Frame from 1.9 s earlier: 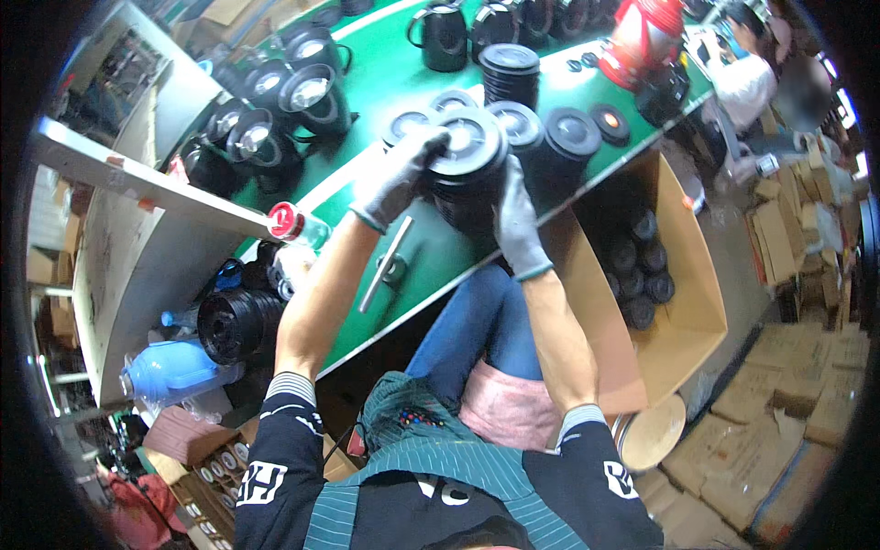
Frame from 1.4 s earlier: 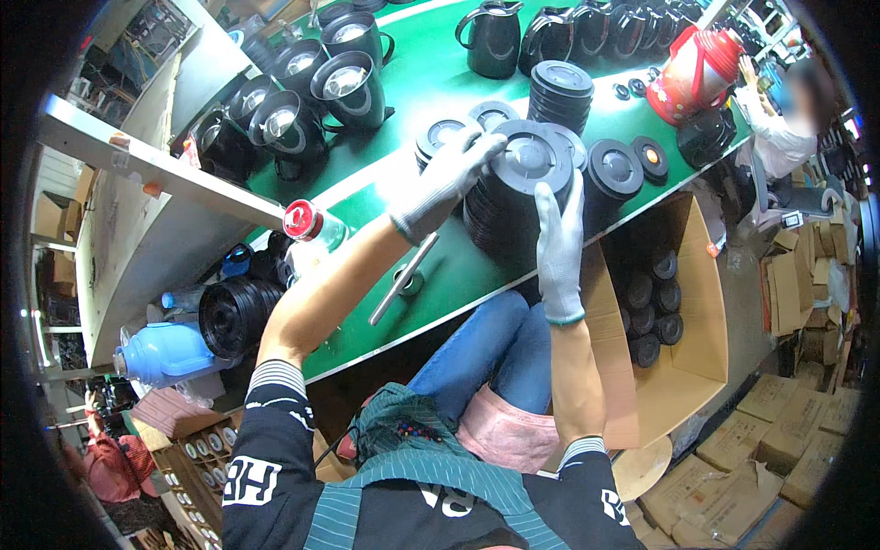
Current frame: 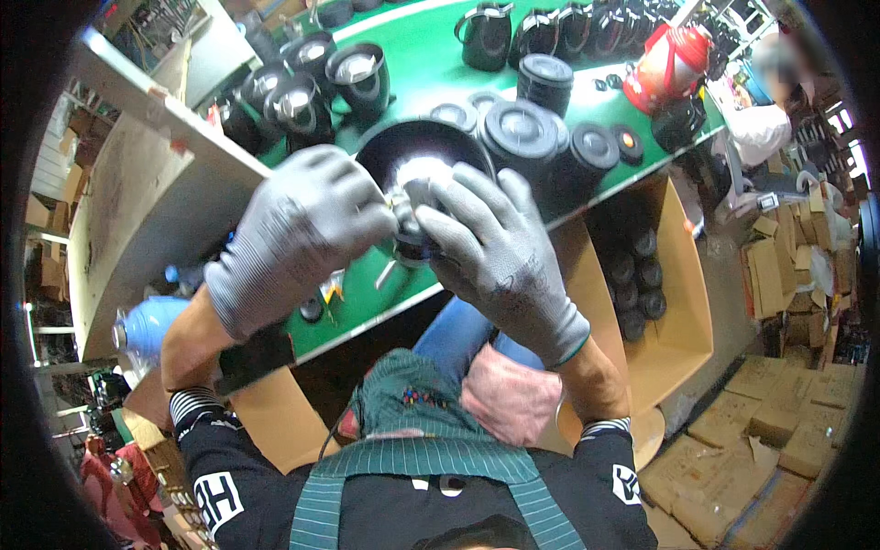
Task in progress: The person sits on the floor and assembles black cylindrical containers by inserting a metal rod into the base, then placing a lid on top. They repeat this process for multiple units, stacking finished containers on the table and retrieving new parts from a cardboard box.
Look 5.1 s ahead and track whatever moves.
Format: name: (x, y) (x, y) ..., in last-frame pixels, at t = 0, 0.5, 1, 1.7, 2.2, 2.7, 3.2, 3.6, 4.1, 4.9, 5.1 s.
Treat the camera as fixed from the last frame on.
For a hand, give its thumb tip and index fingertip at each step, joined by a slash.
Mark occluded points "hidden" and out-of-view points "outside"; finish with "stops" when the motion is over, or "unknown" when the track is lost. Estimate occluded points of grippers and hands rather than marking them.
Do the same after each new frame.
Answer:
black thermos jug: (421, 179) (428, 319) (411, 303) (423, 324) (448, 339) (450, 350) (432, 362) (435, 340) (444, 374) (497, 367) (529, 364)
black round lid: (521, 131) (521, 131) (513, 128) (477, 329) (527, 335) (523, 345) (503, 389) (515, 348) (522, 393) (572, 353) (576, 343)
left hand: (370, 234)/(378, 223) (387, 341)/(395, 313) (412, 326)/(417, 293) (399, 319)/(421, 299) (386, 315)/(392, 289) (386, 326)/(391, 299) (388, 327)/(396, 309) (387, 322)/(399, 298) (399, 336)/(409, 309) (450, 350)/(455, 308) (459, 384)/(481, 351)
right hand: (435, 259)/(422, 206) (472, 388)/(491, 370) (490, 154)/(545, 86) (453, 395)/(462, 299) (518, 371)/(532, 290) (542, 323)/(509, 314) (491, 427)/(521, 328) (520, 394)/(534, 326) (526, 392)/(538, 321) (560, 379)/(566, 350) (590, 370)/(579, 323)

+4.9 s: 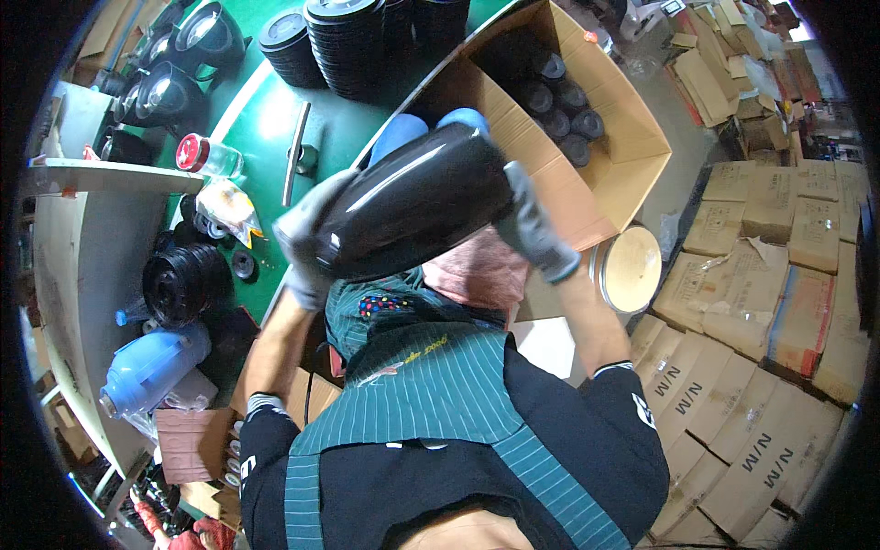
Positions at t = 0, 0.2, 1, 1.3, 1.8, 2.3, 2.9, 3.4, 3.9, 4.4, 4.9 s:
black thermos jug: (413, 203) (450, 188) (415, 227) (415, 227) (415, 227) (415, 227) (421, 258) (398, 146) (366, 176) outside outside
metal T-handle wrench: (298, 155) (298, 155) (425, 185) (418, 181) (421, 205) (430, 197) (282, 164) stops
black round lid: (498, 165) (490, 144) (422, 224) (422, 224) (422, 224) (422, 224) (418, 229) (445, 98) (430, 116) hidden hidden
left hand: (353, 209)/(346, 170) (403, 257)/(398, 205) (409, 200)/(420, 154) (499, 258)/(478, 169) (433, 130)/(456, 162) (512, 145)/(486, 170) (289, 172)/(298, 188) (341, 244)/(308, 208) (363, 252)/(348, 217) outside (225, 40)/(219, 21)
right hand: (504, 202)/(493, 169) (522, 169)/(491, 133) (475, 117)/(441, 111) (403, 126)/(366, 131) (456, 301)/(488, 292) (373, 318)/(391, 300) (430, 290)/(433, 205) (454, 200)/(465, 103) (453, 142)/(432, 95) (430, 149)/(401, 150) (439, 135)/(408, 146)

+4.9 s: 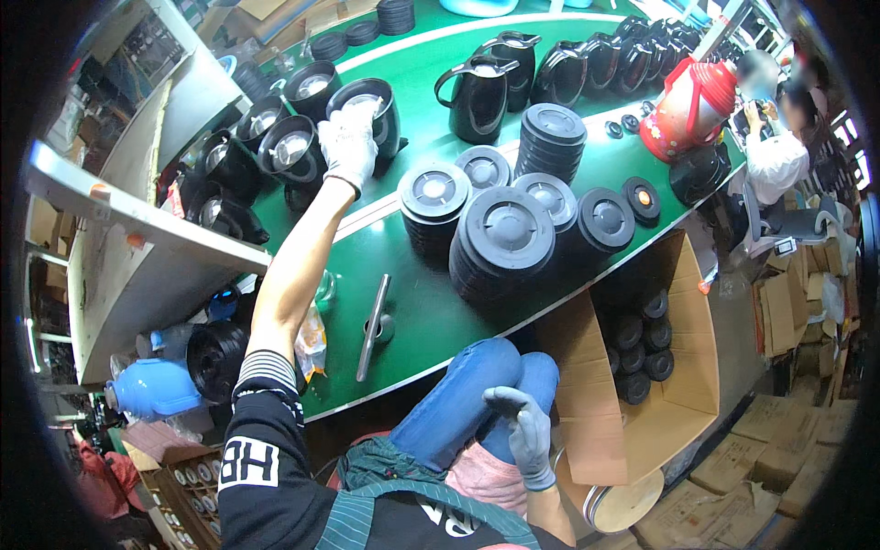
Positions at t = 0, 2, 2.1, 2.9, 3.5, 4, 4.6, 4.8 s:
black thermos jug: (367, 120) (382, 386) (385, 389) (408, 446) (414, 467) (424, 465) (406, 473) (408, 469)
black round lid: (509, 228) (418, 404) (423, 410) (468, 494) (497, 465) (507, 485) (464, 536) (475, 534)
left hand: (370, 137)/(371, 111) (373, 399)/(380, 377) (375, 402)/(386, 381) (378, 427)/(402, 404) (353, 437)/(365, 420) (372, 442)/(383, 417) (391, 460)/(424, 423) (380, 437)/(396, 406)
right hand: (527, 407)/(496, 391) (422, 436)/(431, 350) (423, 450)/(431, 366) (443, 529)/(460, 478) (506, 476)/(495, 400) (500, 468)/(506, 417) outside/(434, 537) outside/(492, 475)

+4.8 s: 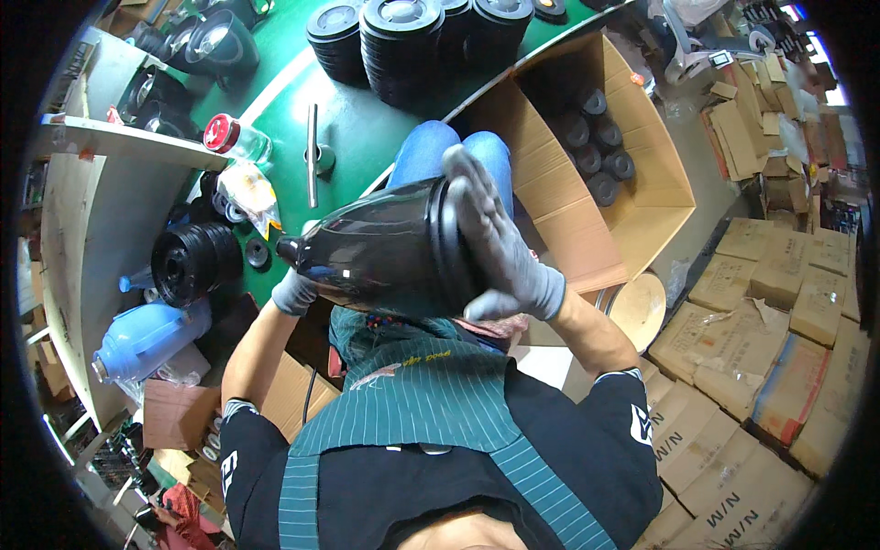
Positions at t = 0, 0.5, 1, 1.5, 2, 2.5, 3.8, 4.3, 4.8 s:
black thermos jug: (378, 253) (368, 226) (390, 230) (451, 227) (447, 274) stops
metal T-handle wrench: (315, 157) (315, 157) (315, 157) (315, 157) (314, 153) (478, 214) (459, 236) (466, 225) (460, 227)
black round lid: (458, 247) (460, 219) (485, 227) (536, 211) (456, 254) stops
left hand: (349, 254)/(357, 220) (310, 221)/(322, 199) (324, 224)/(331, 200) (406, 241)/(402, 194) (322, 155)/(304, 135) (473, 253)/(492, 190) (494, 162)/(501, 189) (539, 171)/(549, 172) (462, 269)/(425, 258)
right hand: (467, 321)/(451, 172) (478, 262)/(479, 182) (489, 267)/(496, 154) (537, 184)/(514, 162) (504, 197)/(487, 167) (517, 161)/(487, 153) (483, 342)/(494, 338) (405, 298)/(393, 292) (500, 133)/(428, 125)

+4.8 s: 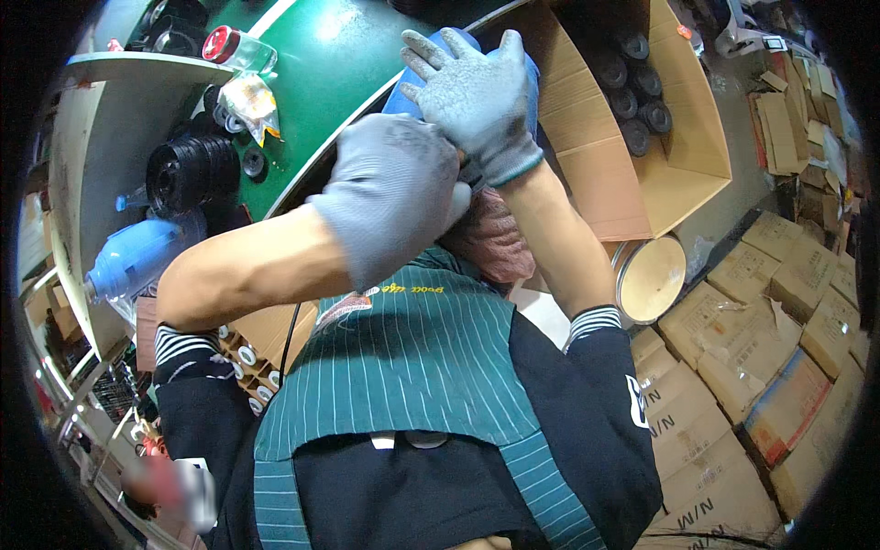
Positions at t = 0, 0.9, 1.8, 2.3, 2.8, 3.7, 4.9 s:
black thermos jug: (450, 193) (450, 193) (450, 193) (450, 193) (463, 191) outside hidden
black thermos jug: outside outside outside outside outside outside (325, 10)
metal T-handle wrench: (451, 121) (456, 144) (446, 155) (467, 116) (331, 64) (323, 50) (323, 50)
left hand: (459, 177)/(416, 163) (454, 157)/(410, 167) (456, 104)/(446, 104) (424, 73)/(414, 80) (330, 80)/(314, 83) outside (253, 49)/(253, 32)
right hand: (513, 32)/(435, 27) (504, 58)/(513, 86) (539, 192)/(527, 241) (540, 172)/(541, 119) (442, 252)/(505, 139) (500, 94)/(452, 99) (317, 49)/(270, 2)

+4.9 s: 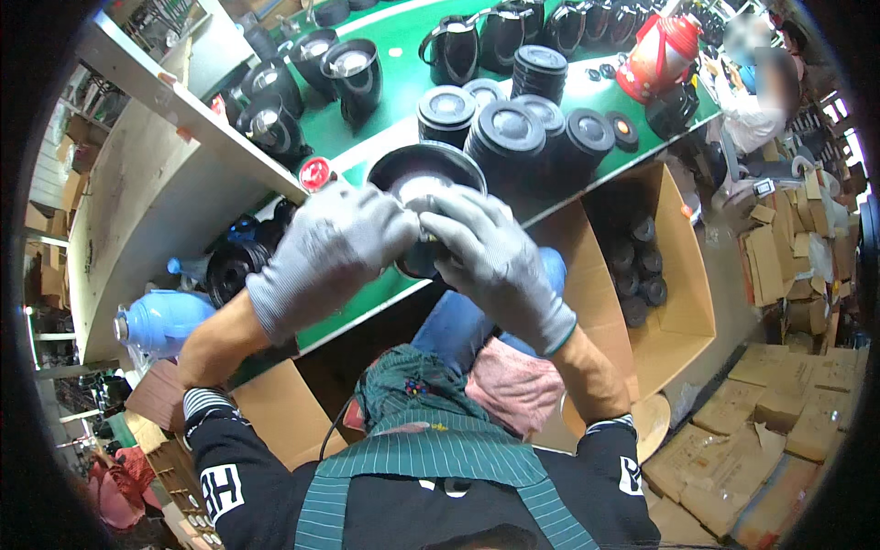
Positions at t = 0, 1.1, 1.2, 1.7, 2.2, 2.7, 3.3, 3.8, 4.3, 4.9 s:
black thermos jug: (426, 195) (403, 268) (407, 270) (440, 302) (454, 305) (455, 312) (459, 304) (473, 331) (493, 338) (496, 369)
black round lid: (512, 126) (501, 122) (502, 130) (496, 301) (536, 317) (536, 324) (537, 317) (553, 351) (572, 351) (507, 346)
left hand: (392, 242)/(397, 229) (408, 281)/(411, 250) (410, 284)/(414, 253) (393, 280)/(423, 275) (405, 288)/(413, 266) (414, 282)/(426, 268) (425, 285)/(434, 260) (430, 304)/(441, 283) (449, 311)/(462, 287) (408, 241)/(395, 211)
right hand: (439, 261)/(422, 215) (483, 145)/(513, 91) (479, 168)/(505, 108) (473, 357)/(498, 263) (552, 327)/(542, 251) (538, 340)/(545, 272) (561, 331)/(550, 280) (567, 353)/(568, 288) (588, 347)/(585, 294) (514, 340)/(518, 299)

